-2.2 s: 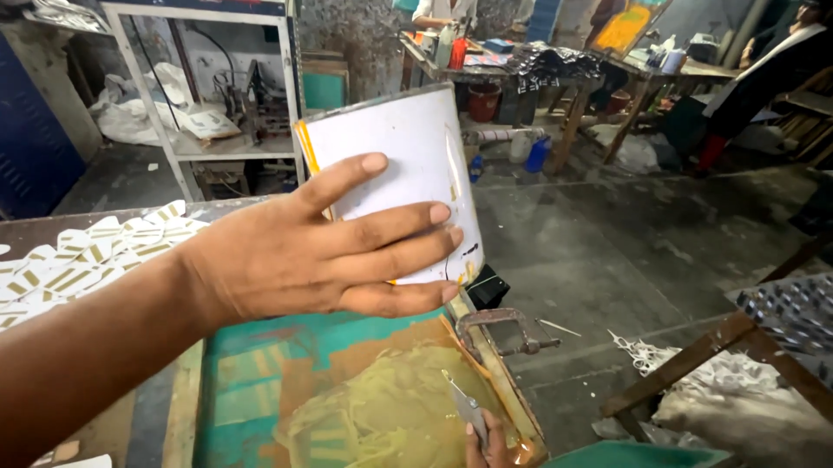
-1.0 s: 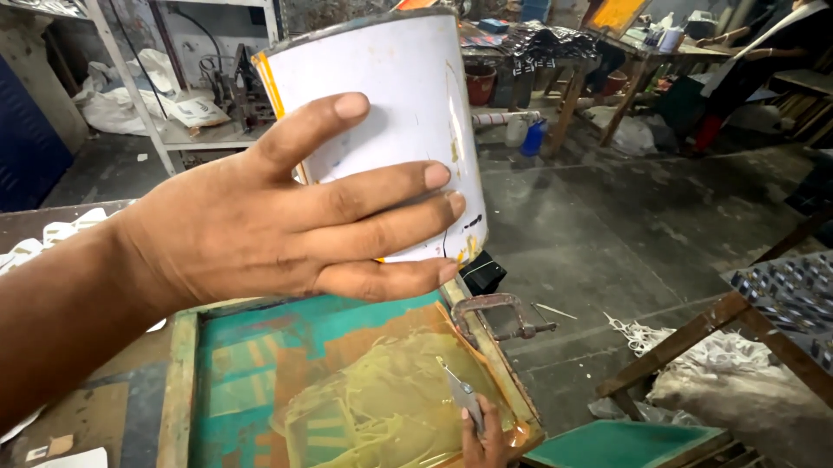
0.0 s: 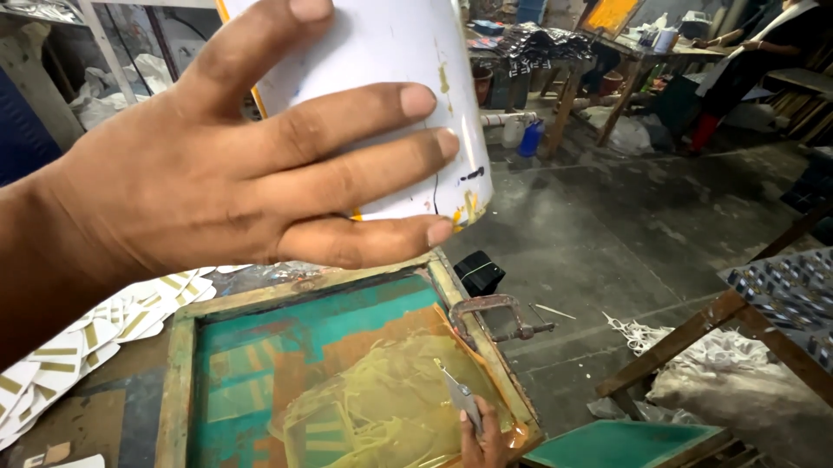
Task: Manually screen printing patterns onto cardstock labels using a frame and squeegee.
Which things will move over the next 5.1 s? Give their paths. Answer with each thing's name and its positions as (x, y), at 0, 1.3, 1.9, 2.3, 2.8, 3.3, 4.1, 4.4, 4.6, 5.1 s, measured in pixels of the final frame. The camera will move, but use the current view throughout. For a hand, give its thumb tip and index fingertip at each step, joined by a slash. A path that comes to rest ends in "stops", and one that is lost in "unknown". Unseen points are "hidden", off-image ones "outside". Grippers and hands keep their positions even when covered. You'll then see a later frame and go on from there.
white ink can with orange drips: (364, 75) (370, 96) (368, 88) (370, 89) (367, 103) (364, 134) (361, 202) (359, 230) (364, 245) (302, 261)
small grey squeegee: (462, 394) (480, 380) (491, 357) (491, 351) (497, 342) (499, 327) (456, 349) (444, 346) (442, 351) (433, 378)
left hand: (348, 169)/(454, 215) (329, 137)/(445, 226) (320, 132)/(436, 219) (331, 140)/(444, 218) (343, 167)/(451, 237) (368, 238)/(451, 261) (381, 301)/(430, 294) (370, 307)/(416, 272) (372, 302)/(408, 256) (331, 282)/(279, 222)
right hand: (464, 414)/(472, 397) (481, 396)/(489, 386) (493, 372)/(500, 348) (494, 368)/(501, 348) (497, 359)/(509, 342) (493, 341)/(513, 323) (460, 358)/(464, 332) (454, 367)/(454, 342) (451, 372)/(451, 347) (456, 394)/(440, 374)

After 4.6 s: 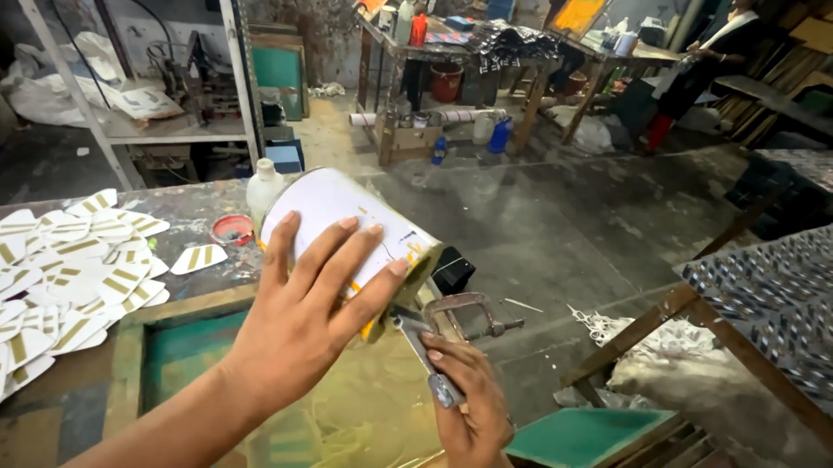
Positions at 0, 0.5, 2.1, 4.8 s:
white ink can with orange drips: (346, 247) (275, 264) (228, 207) (228, 207)
small grey squeegee: (427, 358) (412, 383) (412, 400) hidden
translucent plastic bottle: (265, 190) (265, 190) (265, 190) (289, 194)
left hand: (355, 308)/(395, 260) (308, 285)/(252, 221) (249, 255)/(193, 224) (313, 207)/(254, 183)
right hand: (437, 379)/(437, 354) (436, 400)/(420, 379) (433, 433)/(413, 404) unknown

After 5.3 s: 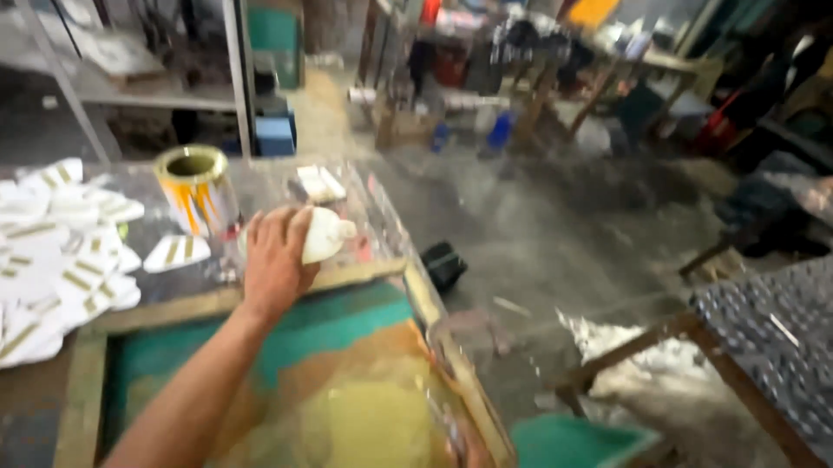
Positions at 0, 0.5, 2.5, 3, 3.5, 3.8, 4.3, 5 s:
small grey squeegee: (449, 429) (449, 429) hidden (373, 416) (389, 391) (437, 464) (421, 462) (402, 439)
translucent plastic bottle: (306, 237) (309, 346) (272, 231) (249, 248) stops
wooden printing screen with teal mesh: (286, 390) (286, 390) (286, 390) (286, 390) (286, 390) (271, 438) (252, 449) (251, 453)
left hand: (313, 268)/(301, 214) (337, 388)/(375, 366) (299, 263)/(250, 230) unknown

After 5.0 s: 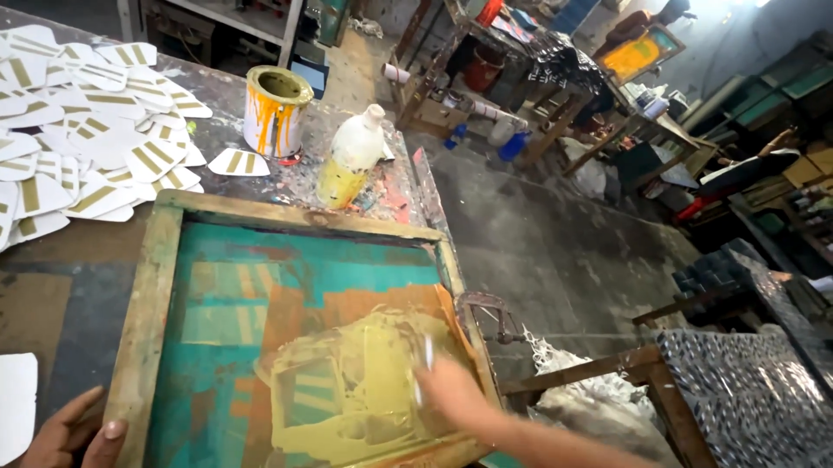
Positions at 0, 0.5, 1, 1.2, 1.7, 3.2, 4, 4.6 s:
small grey squeegee: (424, 367) (420, 386) (416, 388) (373, 326) (390, 392) (449, 373) (445, 382) (426, 327)
left hand: (117, 419)/(90, 406) (118, 422)/(94, 395) (125, 409)/(98, 386) (123, 414)/(101, 385) (129, 415)/(110, 384) (120, 413)/(103, 389) (136, 421)/(121, 386) (136, 420)/(128, 385)
right hand: (416, 371)/(425, 371) (415, 387)/(421, 381) (412, 399)/(415, 385) (379, 348)/(383, 338) (410, 409)/(398, 395) (470, 397)/(453, 373) (438, 370)/(438, 374) (417, 322)/(421, 341)

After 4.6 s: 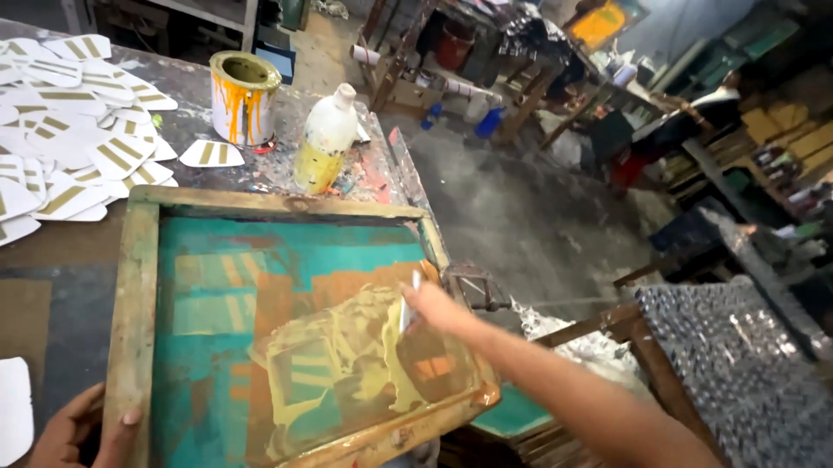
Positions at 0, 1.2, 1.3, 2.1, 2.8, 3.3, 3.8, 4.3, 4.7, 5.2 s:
small grey squeegee: (410, 302) (394, 407) (394, 353) (434, 379) (440, 375) (431, 333) (414, 329) (384, 316) (376, 324) (385, 350)
left hand: (132, 416)/(119, 384) (113, 422)/(97, 395) (109, 425)/(90, 398) (107, 412)/(85, 396) (69, 388)/(60, 366) (125, 388)/(120, 361) (129, 395)/(115, 374) (134, 401)/(124, 377) stops
right hand: (401, 298)/(407, 316) (412, 407)/(398, 385) (418, 387)/(403, 369) (437, 379)/(431, 365) (459, 387)/(433, 388) (419, 341)/(424, 346) (402, 330)/(408, 350) (375, 307)/(378, 328) (365, 312)/(376, 337) (413, 371)/(380, 361)

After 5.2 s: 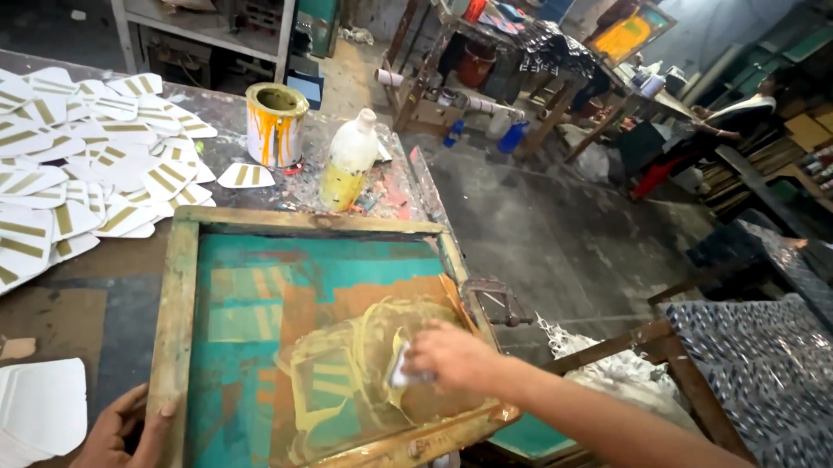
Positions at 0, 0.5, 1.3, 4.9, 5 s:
small grey squeegee: (406, 365) (405, 315) (394, 329) (493, 356) (467, 373)
wooden printing screen with teal mesh: (325, 341) (325, 338) (326, 330) (408, 285) (382, 303)
left hand: (165, 410)/(160, 383) (166, 410)/(151, 385) (163, 404)/(148, 380) (266, 422)/(246, 341) (203, 433)/(202, 344)
right hand: (433, 387)/(401, 376) (398, 315)/(406, 332) (387, 327)/(398, 338) (493, 397)/(499, 371) (482, 393)/(486, 366)

